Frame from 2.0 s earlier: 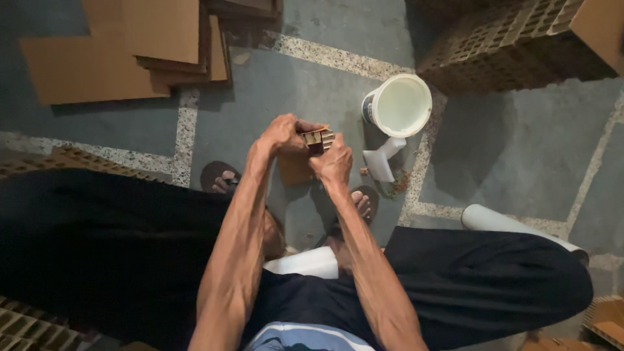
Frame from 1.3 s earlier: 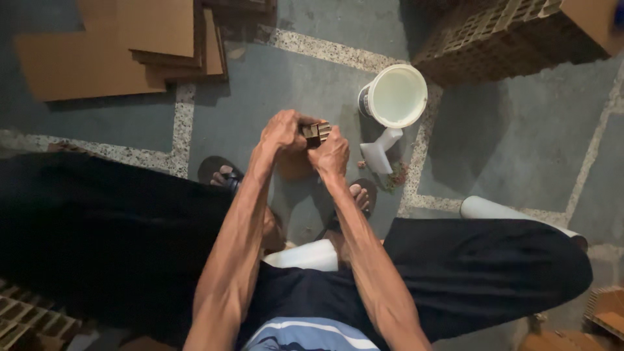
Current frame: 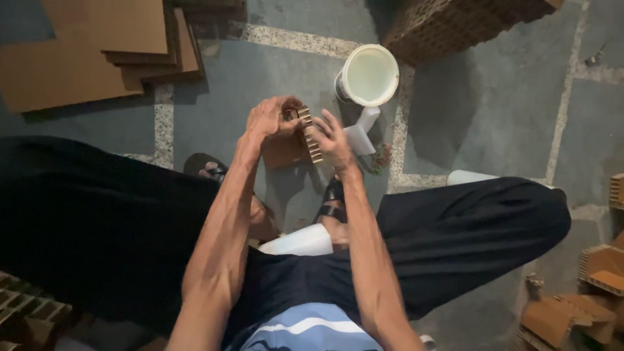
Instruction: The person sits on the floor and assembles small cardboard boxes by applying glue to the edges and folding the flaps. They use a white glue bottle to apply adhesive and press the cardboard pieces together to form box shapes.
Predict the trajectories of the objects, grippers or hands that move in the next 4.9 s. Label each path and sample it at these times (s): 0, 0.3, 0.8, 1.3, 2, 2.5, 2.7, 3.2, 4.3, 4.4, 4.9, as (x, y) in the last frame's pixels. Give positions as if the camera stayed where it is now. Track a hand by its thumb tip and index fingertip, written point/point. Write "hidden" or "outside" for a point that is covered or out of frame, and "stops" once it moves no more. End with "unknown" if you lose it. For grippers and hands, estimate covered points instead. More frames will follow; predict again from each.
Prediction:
folded honeycomb cardboard corner piece: (293, 141) (299, 138) (298, 138) (289, 129) (289, 129) (289, 129) (289, 129) (289, 129) (292, 118) (293, 119) (304, 128)
thin red rubber band: hidden hidden hidden (341, 120) (356, 118) (335, 109) (313, 107) (280, 141) hidden hidden hidden
left hand: (300, 121)/(299, 104) (302, 123)/(302, 107) (301, 124)/(300, 103) (334, 122)/(337, 116) (351, 125)/(347, 115) (317, 119)/(324, 115) (298, 117)/(301, 105) (257, 126)/(249, 104) (308, 126)/(262, 82) (308, 127)/(264, 82) (309, 129)/(269, 87)
right hand: (313, 134)/(325, 114) (343, 150)/(347, 139) (345, 134)/(345, 131) (355, 119)/(354, 116) (362, 120)/(361, 117) (358, 117)/(357, 108) (329, 123)/(320, 114) (303, 142)/(309, 94) (313, 153)/(312, 124) (317, 165)/(319, 134) (312, 172)/(320, 144)

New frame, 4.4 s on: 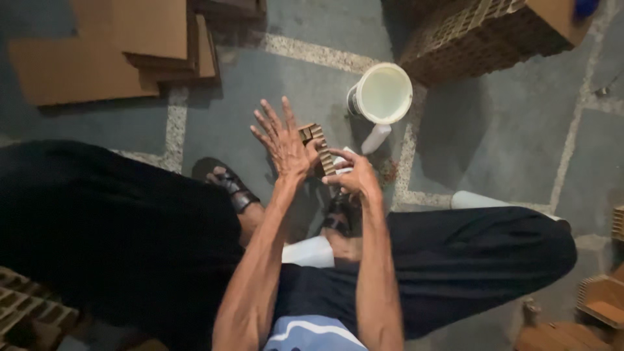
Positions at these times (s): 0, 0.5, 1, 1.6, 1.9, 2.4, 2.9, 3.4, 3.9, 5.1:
folded honeycomb cardboard corner piece: (316, 148) (322, 151) (327, 158) (296, 145) (288, 148) (297, 143) (369, 259) hidden hidden hidden
white foam square: (343, 162) (343, 162) (343, 162) (343, 162) (351, 165) (362, 166) (402, 176) (360, 192) (346, 194) (344, 231)
left hand: (320, 141)/(280, 96) (320, 143)/(285, 100) (317, 147)/(288, 106) (326, 163)/(297, 139) (318, 169)/(289, 145) (301, 148)/(286, 142) (298, 157)/(290, 156) (307, 164)/(288, 166) (305, 163)/(283, 164) (292, 156)/(274, 158)
right hand: (326, 178)/(330, 148) (320, 184)/(329, 157) (318, 172)/(327, 162) (315, 166)/(317, 167) (351, 165)/(355, 155) (357, 155)/(360, 150) (373, 151)/(373, 125) (357, 157)/(356, 145) (356, 157)/(353, 152) (356, 187)/(350, 174)

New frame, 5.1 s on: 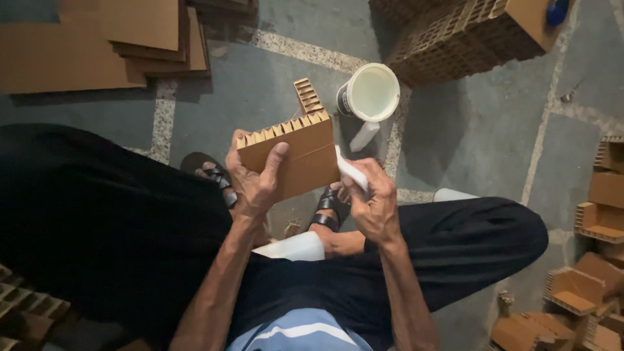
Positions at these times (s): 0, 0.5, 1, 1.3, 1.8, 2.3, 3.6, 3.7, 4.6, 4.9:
folded honeycomb cardboard corner piece: (294, 151) (292, 149) (302, 154) (304, 153) (305, 154) (305, 154) (312, 153) stops
white foam square: (352, 172) (354, 175) (365, 170) (359, 173) (357, 172) (356, 172) (366, 155) stops
thin red rubber band: (312, 152) (311, 150) (320, 159) (322, 160) (322, 160) (322, 161) (330, 166) stops
left hand: (284, 145)/(266, 148) (280, 144)/(263, 146) (294, 152)/(274, 152) (298, 154)/(277, 153) (301, 156)/(279, 154) (300, 157)/(279, 154) (316, 162)/(294, 150) stops
right hand: (344, 177)/(339, 164) (351, 185)/(343, 167) (364, 171)/(363, 162) (352, 170)/(346, 162) (349, 170)/(343, 163) (348, 169)/(342, 163) (361, 154)/(356, 149) stops

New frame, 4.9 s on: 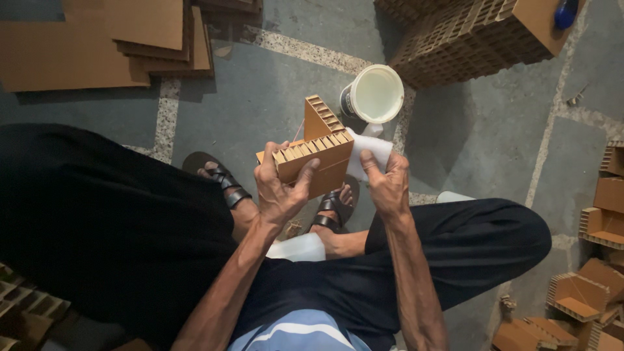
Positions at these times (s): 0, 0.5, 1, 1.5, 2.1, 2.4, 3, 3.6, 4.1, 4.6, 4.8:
folded honeycomb cardboard corner piece: (314, 152) (313, 153) (308, 161) (313, 164) (308, 164) (307, 166) (308, 162) (316, 168) stops
white foam square: (369, 154) (367, 155) (398, 152) (380, 183) (363, 178) (359, 179) (400, 174) (378, 195) (373, 196) (409, 169) (390, 159)
thin red rubber band: (331, 166) (330, 167) (324, 160) (327, 160) (322, 160) (320, 160) (321, 152) (332, 163) stops
left hand: (317, 160)/(296, 151) (318, 159)/(295, 152) (298, 152)/(284, 154) (285, 150)/(288, 149) (287, 149)/(285, 149) (283, 150)/(286, 148) (283, 145)/(290, 143) (292, 151)/(294, 148) (291, 151)/(296, 149) (292, 152)/(295, 150) (296, 153)/(293, 154)
right hand: (362, 151)/(355, 147) (361, 151)/(357, 147) (396, 152)/(394, 149) (376, 183)/(381, 165) (355, 179)/(351, 170) (350, 179)/(346, 174) (399, 170)/(390, 164) (363, 196)/(365, 187) (355, 196)/(352, 184) (393, 163)/(396, 155) (378, 156)/(385, 142)

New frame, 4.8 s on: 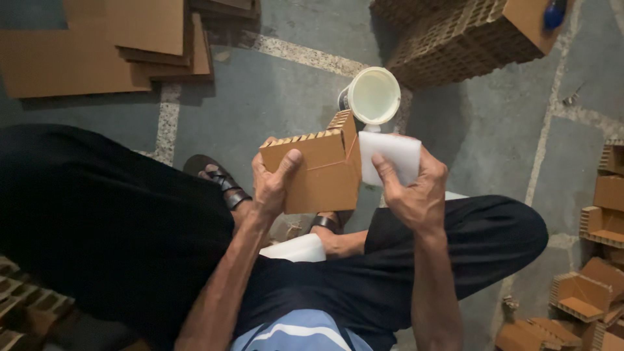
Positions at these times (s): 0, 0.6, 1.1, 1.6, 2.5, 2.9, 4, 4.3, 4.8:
white foam square: (389, 159) (372, 161) (367, 160) (365, 159) (390, 161) (367, 182) (372, 191) (371, 194) (374, 201)
left hand: (296, 153)/(293, 155) (303, 157)/(291, 160) (300, 156)/(288, 160) (300, 156)/(288, 160) (289, 153)/(285, 155) (287, 151)/(282, 153) (285, 148)/(284, 150) (287, 149)/(286, 147) (281, 149)/(282, 148)
right hand: (377, 156)/(384, 142) (356, 159)/(355, 154) (350, 158)/(348, 150) (349, 158)/(348, 150) (380, 159)/(380, 150) (354, 185)/(352, 170) (362, 195)/(358, 178) (357, 195)/(355, 187) (363, 203)/(359, 185)

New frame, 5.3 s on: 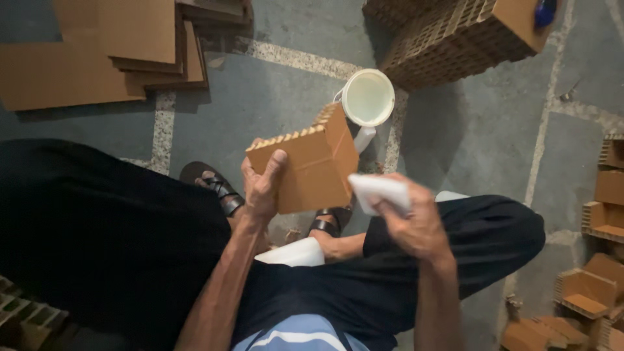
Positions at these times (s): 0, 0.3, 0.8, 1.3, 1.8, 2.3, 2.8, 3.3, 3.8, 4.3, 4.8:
folded honeycomb cardboard corner piece: (308, 164) (308, 171) (309, 178) (308, 179) (309, 177) (314, 170) (313, 171) (310, 167) (309, 165) (279, 136) (292, 124)
white foam square: (380, 193) (389, 165) (374, 158) (371, 158) (370, 157) (416, 179) (369, 194) (377, 188) (364, 201) (386, 201) hidden
thin red rubber band: (322, 160) (326, 167) (324, 175) (326, 175) (326, 174) (324, 167) (325, 170) (322, 165) (323, 165) (277, 129) hidden
left hand: (281, 152)/(283, 149) (287, 155)/(287, 154) (294, 161)/(292, 161) (295, 161)/(291, 163) (296, 161)/(290, 164) (281, 154)/(287, 151) (281, 155)/(286, 152) (279, 152)/(283, 150) (277, 152)/(281, 149) (241, 135)/(254, 128) (279, 143)/(286, 138)
right hand: (370, 195)/(366, 179) (376, 160)/(382, 139) (354, 159)/(357, 153) (350, 159)/(352, 151) (350, 159)/(352, 151) (389, 180)/(397, 168) (351, 194)/(355, 179) (357, 190)/(359, 177) (349, 205)/(343, 186) (374, 198)/(414, 162) (298, 177)/(313, 162)

